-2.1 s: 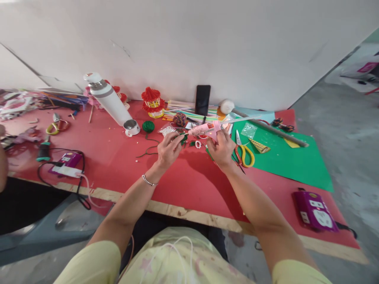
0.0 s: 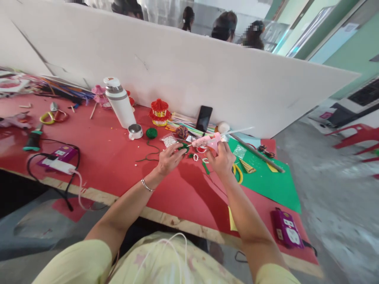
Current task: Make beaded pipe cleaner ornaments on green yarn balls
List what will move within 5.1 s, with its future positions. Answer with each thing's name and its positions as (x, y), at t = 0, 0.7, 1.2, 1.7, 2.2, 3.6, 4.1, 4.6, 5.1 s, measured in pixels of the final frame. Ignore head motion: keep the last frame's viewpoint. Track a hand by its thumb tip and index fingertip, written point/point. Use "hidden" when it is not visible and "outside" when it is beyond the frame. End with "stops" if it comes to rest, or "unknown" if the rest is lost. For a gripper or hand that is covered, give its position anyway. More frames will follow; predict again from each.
pink hot glue gun: (210, 140) (208, 137) (208, 138) (208, 139) (208, 138) (204, 147) (206, 146) (242, 161) (234, 170)
small dark green yarn ball: (184, 146) (182, 145) (183, 145) (183, 145) (182, 145) (181, 168) stops
left hand: (181, 154)/(186, 151) (178, 152)/(183, 149) (178, 153)/(183, 150) (178, 153)/(183, 150) (178, 153)/(183, 150) (181, 150)/(180, 153) (178, 147)/(176, 153) (178, 147)/(174, 157) (178, 153)/(177, 155)
right hand: (208, 149)/(215, 144) (209, 147)/(213, 140) (210, 147)/(214, 141) (210, 147)/(213, 140) (211, 147)/(214, 140) (200, 154)/(209, 148) (202, 154)/(210, 150) (235, 168)/(245, 168) (230, 170)/(238, 169)

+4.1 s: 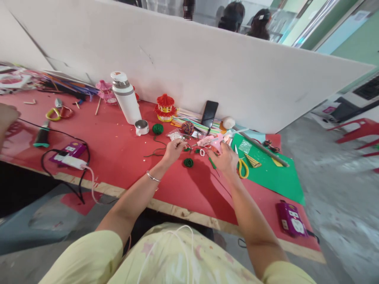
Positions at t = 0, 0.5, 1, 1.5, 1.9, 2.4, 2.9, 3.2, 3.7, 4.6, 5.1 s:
pink hot glue gun: (214, 141) (249, 155) (240, 164) stops
left hand: (186, 142)/(184, 148) (186, 142)/(182, 152) (185, 148)/(184, 150) (186, 145)/(181, 151) (186, 146)/(182, 150) (180, 145)/(183, 145) (175, 139)/(177, 139) (169, 139)/(172, 137) (168, 138)/(170, 137) (182, 143)/(179, 147) (184, 146)/(184, 145)
right hand: (210, 149)/(218, 145) (242, 162)/(252, 162) (237, 165)/(244, 163) (201, 155)/(200, 156) (197, 161)/(196, 160) (193, 163)/(191, 158) (197, 160)/(194, 161) (197, 161)/(194, 161) (198, 161)/(195, 161) (196, 164)/(193, 163) (196, 164)/(195, 164)

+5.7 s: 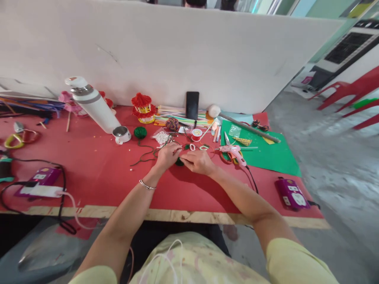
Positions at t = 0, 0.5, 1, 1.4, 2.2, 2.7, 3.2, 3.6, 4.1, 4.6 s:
multicolored yarn bundle: (256, 124) (256, 124) hidden hidden (186, 146) (173, 147) (171, 144) (172, 145) (177, 154) (179, 150)
multicolored yarn bundle: (264, 128) (264, 128) hidden hidden (196, 145) (184, 146) (184, 146) (186, 149) (185, 151) (187, 148)
left hand: (180, 149)/(183, 150) (177, 148)/(180, 148) (177, 147)/(177, 146) (175, 145)/(175, 145) (179, 142)/(187, 149) (171, 138)/(176, 143) (168, 141)/(171, 140) (172, 144)/(173, 141) (180, 152)/(181, 150) (177, 150)/(181, 147)

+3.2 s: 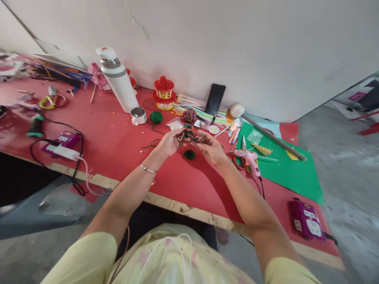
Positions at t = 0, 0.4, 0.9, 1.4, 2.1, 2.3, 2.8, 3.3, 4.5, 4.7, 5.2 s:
multicolored yarn bundle: (185, 135) (187, 136) (190, 146) (193, 142) (189, 136) (189, 134) (187, 132) (188, 132) (192, 139) stops
left hand: (182, 131)/(186, 131) (186, 134)/(188, 132) (193, 144)/(194, 143) (190, 142)/(195, 139) (187, 131)/(190, 129) (187, 131)/(189, 129) (189, 137)/(189, 128) (188, 138)/(189, 127) (190, 135)/(191, 133) (194, 142)/(195, 137) (191, 142)/(188, 136)
right hand: (197, 145)/(198, 132) (200, 143)/(198, 135) (197, 140)/(196, 142) (201, 137)/(199, 141) (201, 148)/(203, 131) (204, 149)/(205, 133) (204, 145)/(205, 133) (204, 141)/(203, 130) (202, 137)/(199, 133) (198, 142)/(196, 136) (199, 141)/(198, 135)

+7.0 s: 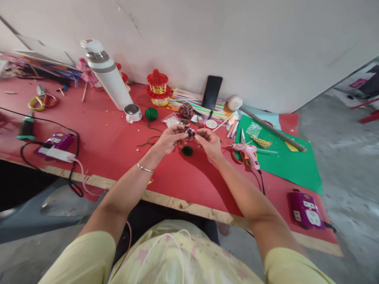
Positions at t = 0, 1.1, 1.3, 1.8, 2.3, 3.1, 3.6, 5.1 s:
multicolored yarn bundle: (187, 133) (188, 133) (189, 134) (188, 133) (177, 130) (181, 126) (183, 130) (186, 135)
multicolored yarn bundle: (193, 134) (194, 135) (194, 135) (195, 135) (200, 132) (199, 132) (198, 131) (202, 131)
left hand: (188, 135)/(185, 129) (188, 135)/(185, 130) (189, 136)/(186, 131) (187, 130)/(186, 132) (182, 134)/(178, 129) (181, 130)/(178, 125) (181, 130)/(182, 124) (186, 139)/(189, 131)

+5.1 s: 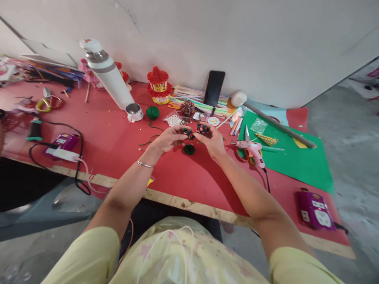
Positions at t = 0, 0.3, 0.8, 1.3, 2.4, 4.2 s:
multicolored yarn bundle: (187, 133) (187, 132) (183, 130) (180, 127) (161, 112) (135, 139)
multicolored yarn bundle: (203, 129) (204, 129) (205, 129) (203, 129) hidden (143, 139)
left hand: (187, 137)/(190, 129) (187, 136)/(190, 126) (183, 129)/(186, 124) (173, 118)/(180, 122) (158, 112)/(161, 108) (131, 130)/(134, 136)

